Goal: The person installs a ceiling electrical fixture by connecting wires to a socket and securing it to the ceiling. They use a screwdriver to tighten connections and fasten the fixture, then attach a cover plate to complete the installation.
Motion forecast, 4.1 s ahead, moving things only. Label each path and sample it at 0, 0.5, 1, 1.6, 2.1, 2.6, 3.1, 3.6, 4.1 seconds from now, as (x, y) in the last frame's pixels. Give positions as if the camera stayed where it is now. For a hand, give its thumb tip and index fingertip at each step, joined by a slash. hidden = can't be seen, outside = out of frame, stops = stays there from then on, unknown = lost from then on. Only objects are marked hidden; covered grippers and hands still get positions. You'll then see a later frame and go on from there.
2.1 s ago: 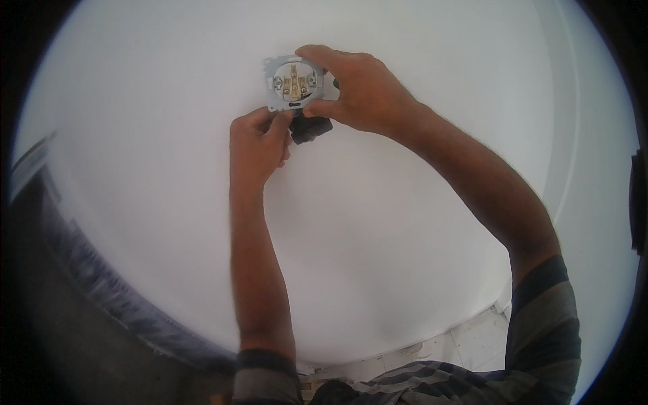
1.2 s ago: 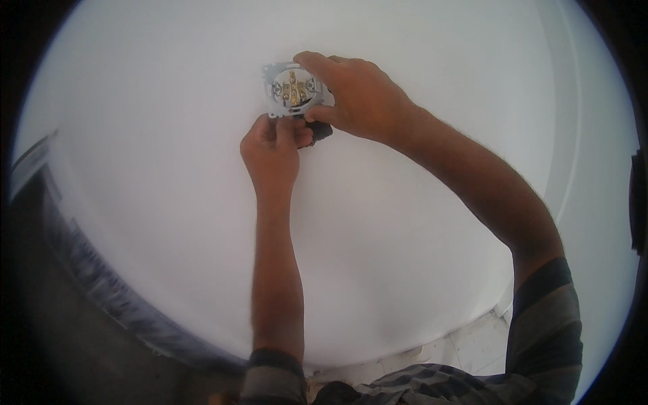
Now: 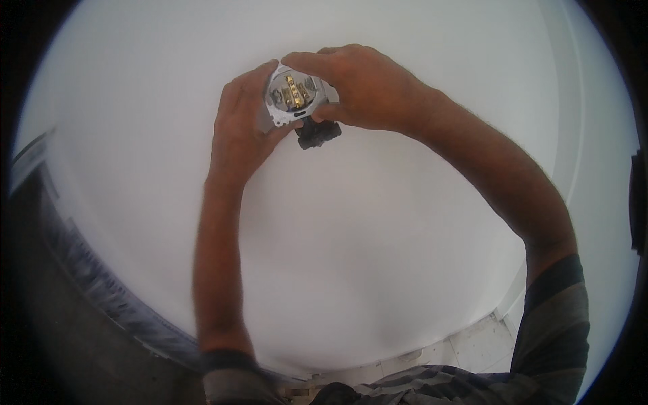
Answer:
electrical socket with metal frame: (294, 93) (296, 88) (298, 90) (292, 91) (293, 94) (305, 89) (305, 89) (298, 88) (304, 83)
green and black screwdriver: hidden hidden hidden hidden hidden (457, 196) (441, 372) (490, 181) (382, 106)
left hand: (293, 122)/(276, 62) (314, 112)/(291, 47) (311, 116)/(292, 50) (308, 113)/(285, 52) (312, 114)/(288, 62) (323, 115)/(288, 64) (329, 115)/(292, 62) (319, 114)/(287, 63) (326, 112)/(295, 58)
right hand: (320, 102)/(300, 72) (319, 106)/(301, 67) (314, 110)/(307, 66) (310, 106)/(301, 71) (310, 110)/(294, 67) (463, 143)/(449, 112) (447, 365)/(453, 365) (524, 211)/(530, 196) (404, 128)/(411, 109)

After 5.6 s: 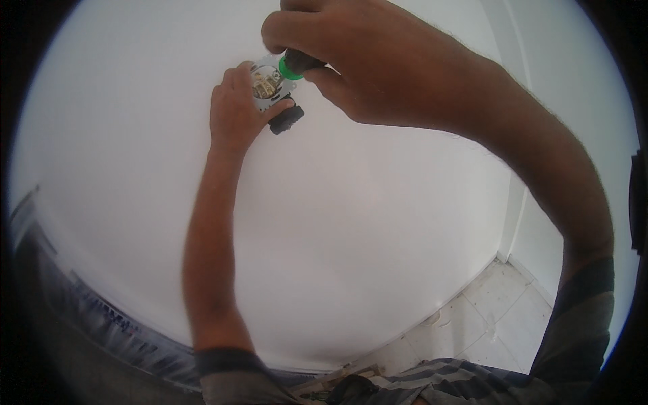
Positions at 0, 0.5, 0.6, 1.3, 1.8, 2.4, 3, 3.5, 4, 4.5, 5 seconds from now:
electrical socket with metal frame: (266, 83) (268, 82) (265, 83) (264, 79) (262, 82) (260, 83) (260, 82) (251, 79) (257, 76) (260, 73) (265, 74)
green and black screwdriver: (292, 66) (291, 70) (290, 64) (300, 77) (305, 75) (300, 85) (302, 89) (269, 100) (279, 71) (297, 73) (297, 93)
right hand: (287, 77)/(280, 50) (318, 81)/(294, 72) (329, 70)/(303, 62) (336, 83)/(325, 64) (334, 85)/(323, 68) (320, 97)/(314, 73) (319, 98)/(312, 73) (273, 99)/(251, 74) (331, 90)/(312, 75) (326, 87)/(313, 51) (326, 112)/(304, 69)

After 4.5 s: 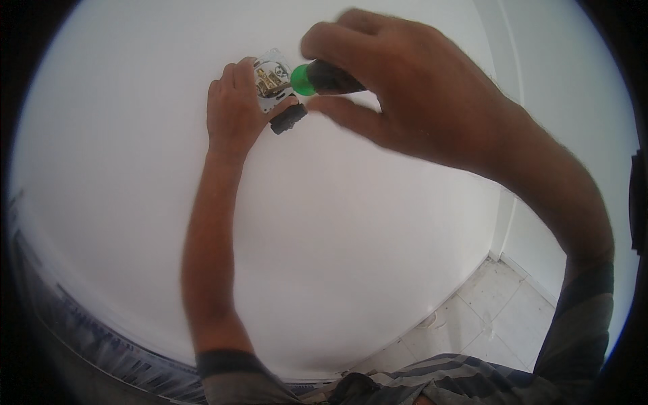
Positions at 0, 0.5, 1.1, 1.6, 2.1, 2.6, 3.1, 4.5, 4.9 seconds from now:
green and black screwdriver: (305, 80) (305, 96) (311, 86) (304, 91) (318, 103) (320, 107) (318, 112) (307, 129) (316, 127)
left hand: (289, 99)/(256, 63) (292, 99)/(259, 62) (247, 112)/(218, 102) (229, 96)/(266, 104) (242, 82)/(272, 95) (244, 89)/(270, 92) (245, 85)/(267, 82) stops
right hand: (327, 92)/(318, 63) (327, 111)/(311, 78) (335, 108)/(327, 73) (330, 113)/(319, 86) (343, 126)/(335, 113) (331, 127)/(335, 106) (328, 125)/(332, 116) (314, 143)/(323, 136) (319, 143)/(331, 128)

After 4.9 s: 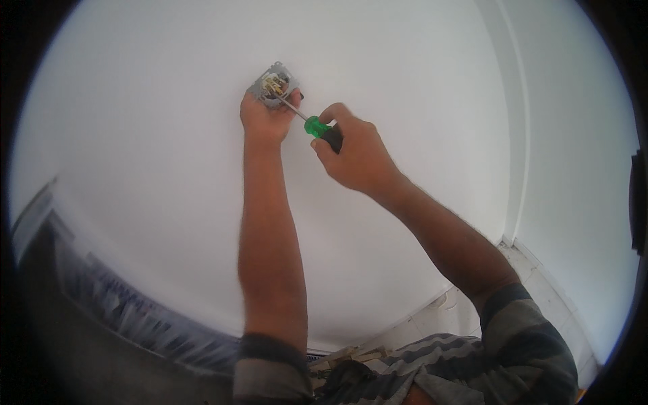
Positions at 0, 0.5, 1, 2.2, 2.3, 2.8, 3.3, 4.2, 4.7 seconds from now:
right hand: (318, 140)/(329, 126) (314, 130)/(327, 128) (323, 121)/(325, 128) (323, 140)/(325, 123) (321, 140)/(323, 124) (320, 131)/(330, 111) (323, 127)/(332, 111) (329, 117)/(333, 122) (324, 125)/(337, 122)

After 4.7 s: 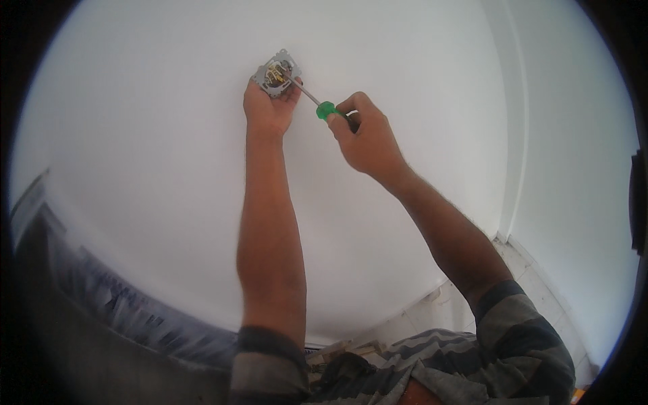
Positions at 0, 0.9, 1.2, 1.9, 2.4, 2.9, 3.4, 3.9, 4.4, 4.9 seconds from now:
green and black screwdriver: (326, 110) (331, 108) (400, 156) (379, 338) (342, 386) outside outside (359, 395) (353, 397) hidden
left hand: (259, 74)/(275, 64) (257, 71)/(280, 67) (237, 95)/(259, 94) (381, 335)/(379, 338) (348, 383)/(345, 390) (338, 404)/outside outside (365, 395)/(355, 397) (360, 396)/(348, 399) (360, 357)/(359, 361)
right hand: (330, 117)/(343, 116) (337, 119)/(348, 114) (406, 176)/(408, 161) (401, 339)/(395, 326) (444, 329)/(446, 323) (426, 329)/(428, 326) (419, 321)/(422, 320) (428, 325)/(430, 325) (434, 324)/(437, 323) (416, 279)/(416, 276)

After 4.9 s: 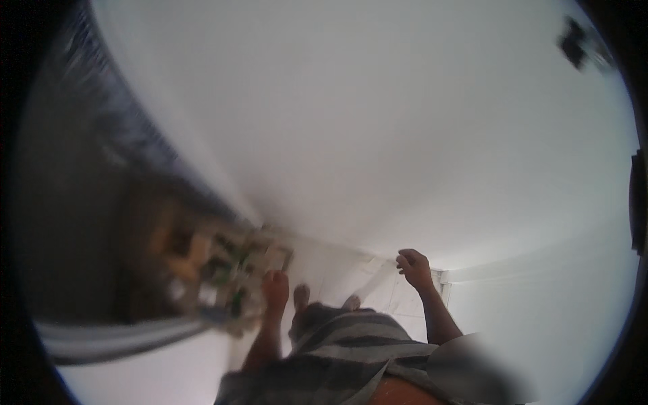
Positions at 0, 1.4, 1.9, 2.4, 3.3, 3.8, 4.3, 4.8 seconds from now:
left hand: (284, 272)/(280, 274) (595, 88)/(581, 58) (603, 82)/(581, 42) unknown

